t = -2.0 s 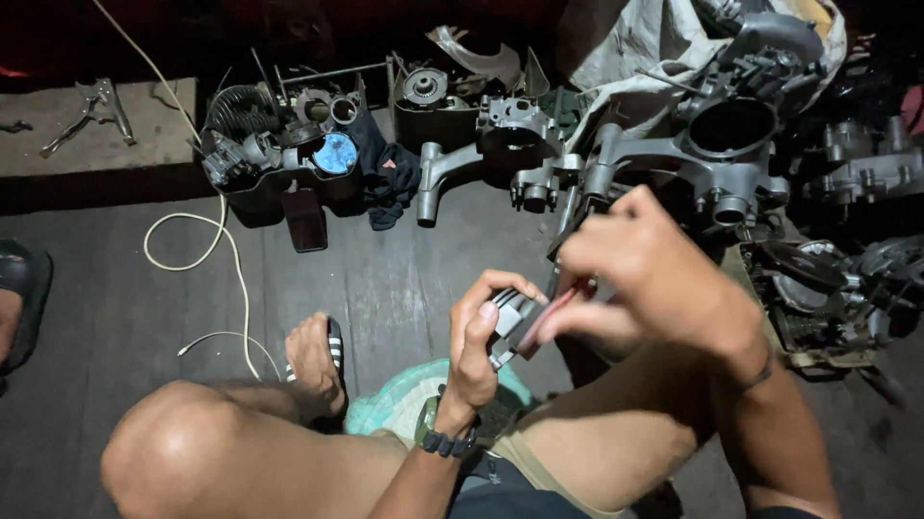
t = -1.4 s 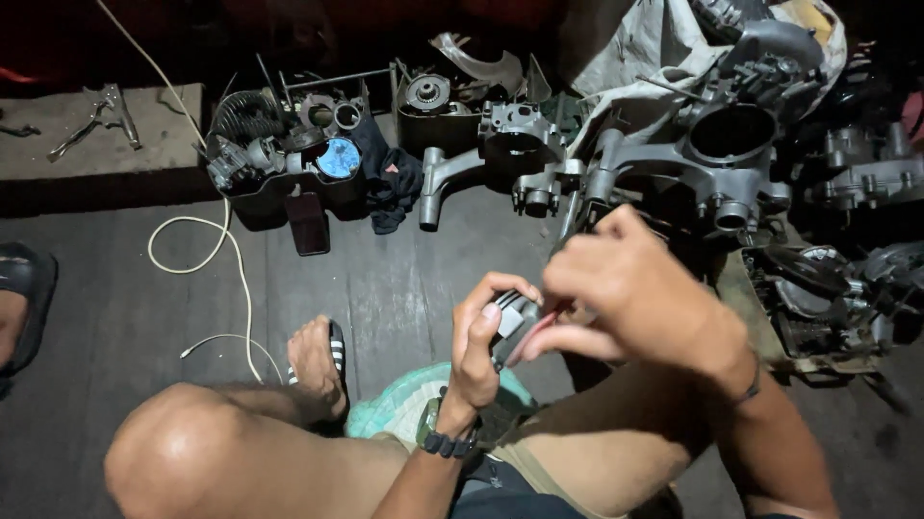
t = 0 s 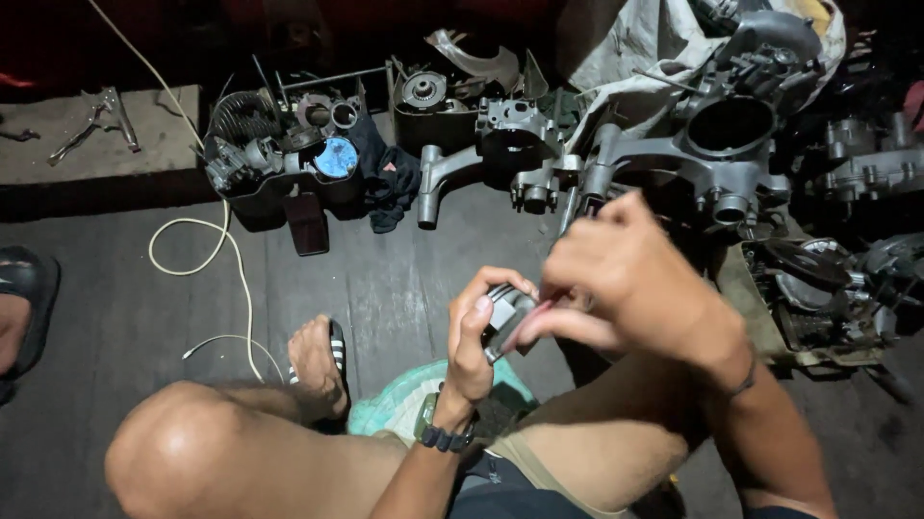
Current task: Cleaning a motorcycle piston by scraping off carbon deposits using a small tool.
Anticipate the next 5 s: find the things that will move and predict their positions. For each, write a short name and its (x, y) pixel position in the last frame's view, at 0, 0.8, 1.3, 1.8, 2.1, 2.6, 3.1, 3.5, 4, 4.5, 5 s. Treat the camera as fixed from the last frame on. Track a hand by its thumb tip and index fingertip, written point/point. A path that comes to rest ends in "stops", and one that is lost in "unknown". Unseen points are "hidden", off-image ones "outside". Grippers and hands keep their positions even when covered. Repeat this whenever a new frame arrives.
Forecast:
gray metal piston: (508, 317) (511, 319) (508, 315) (507, 313) (517, 308) (534, 313) (518, 319) (515, 325) (517, 324) (514, 325) (503, 323)
red scraper tool: (541, 307) (554, 299) (555, 294) (548, 297) (570, 283) (586, 294) (584, 274) (551, 313) (561, 306) (548, 318) (527, 343)
left hand: (485, 305)/(525, 288) (486, 305)/(528, 288) (483, 304)/(526, 284) (480, 301)/(523, 282) (491, 299)/(534, 279) (508, 296)/(553, 286) (484, 304)/(528, 286) stops
right hand: (517, 337)/(559, 299) (535, 327)/(579, 287) (539, 314)/(581, 285) (529, 319)/(568, 284) (549, 306)/(581, 272) (557, 327)/(596, 292) (554, 292)/(598, 275) (548, 268)/(576, 291) (565, 257)/(598, 280) (554, 263)/(590, 288) (536, 281)/(571, 309)

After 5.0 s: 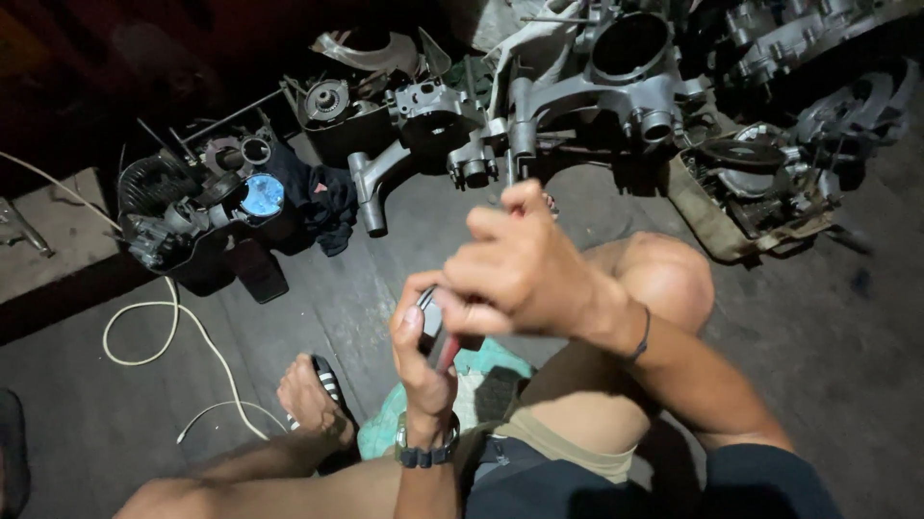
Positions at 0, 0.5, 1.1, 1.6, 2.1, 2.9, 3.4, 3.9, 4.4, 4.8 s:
gray metal piston: (437, 326) (440, 323) (446, 323) (445, 329) (452, 327) (453, 319) (458, 320) (455, 324) (446, 326) (460, 321)
red scraper tool: (452, 343) (449, 341) (463, 334) (460, 346) (468, 334) (469, 315) (478, 300) (471, 321) (462, 348) (478, 303)
right hand: (443, 280)/(485, 295) (442, 270)/(484, 290) (451, 268)/(494, 286) (452, 277)/(496, 295) (463, 268)/(506, 288) (461, 253)/(504, 272) (477, 240)/(518, 258) (459, 264)/(496, 275) (458, 283)/(489, 296) (479, 241)/(517, 260)

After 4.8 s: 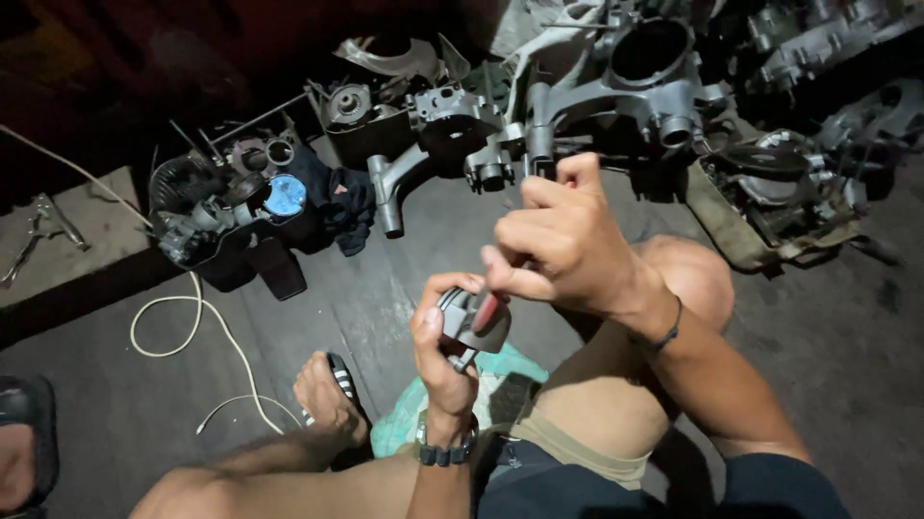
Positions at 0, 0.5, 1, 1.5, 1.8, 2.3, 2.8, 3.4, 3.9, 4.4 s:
gray metal piston: (471, 320) (471, 315) (460, 323) (462, 323) (459, 322) (469, 317) (470, 318) (473, 318) (461, 315) (450, 313)
red scraper tool: (489, 303) (485, 306) (472, 355) (473, 341) (468, 349) (480, 308) (485, 296) (490, 289) (497, 287) (467, 331)
left hand: (433, 316)/(477, 286) (434, 310)/(475, 285) (436, 314)/(479, 288) (433, 314)/(476, 285) (435, 314)/(475, 289) (425, 312)/(471, 286) (427, 310)/(472, 283) (434, 311)/(477, 282) (409, 291)/(456, 276) (408, 294)/(454, 274)
right hand: (491, 240)/(529, 261) (486, 247)/(518, 266) (464, 286)/(468, 295) (474, 272)/(509, 295) (466, 278)/(504, 300) (479, 252)/(522, 267) (489, 234)/(528, 257) (497, 227)/(536, 249) (511, 228)/(541, 251) (465, 267)/(504, 285)

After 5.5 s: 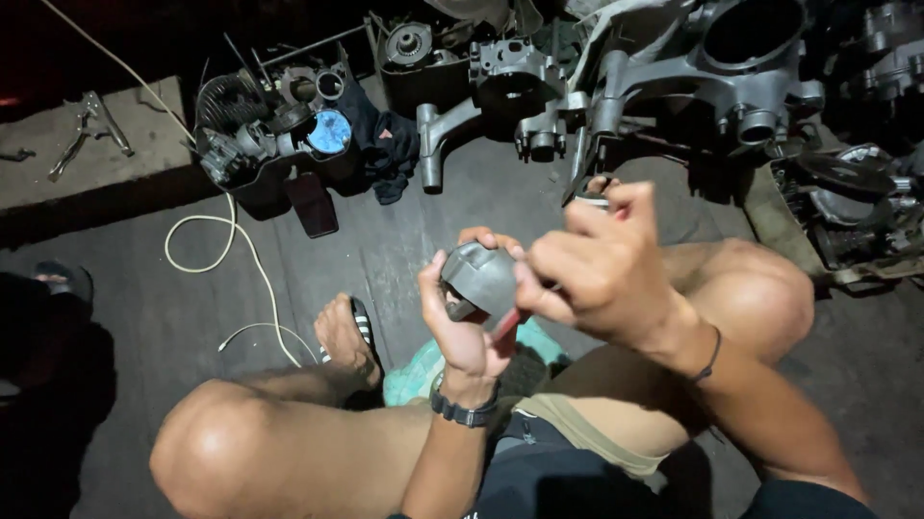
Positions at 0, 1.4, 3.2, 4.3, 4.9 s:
gray metal piston: (481, 281) (479, 285) (532, 231) (486, 254) (489, 277)
red scraper tool: (508, 321) (513, 310) hidden hidden (530, 235)
right hand: (522, 253)/(549, 275) (528, 245)/(559, 269) (535, 265)/(522, 201) (490, 298)/(496, 215) (533, 183)/(565, 190)

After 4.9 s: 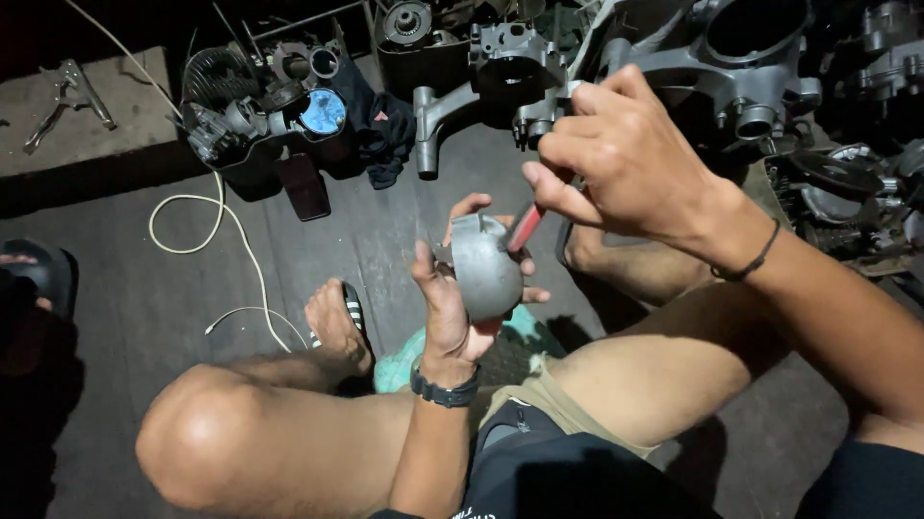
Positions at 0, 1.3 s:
red scraper tool: (528, 223) (521, 267)
left hand: (420, 237)/(481, 200) (462, 233)/(517, 221)
right hand: (533, 171)/(564, 179) (536, 202)/(556, 214)

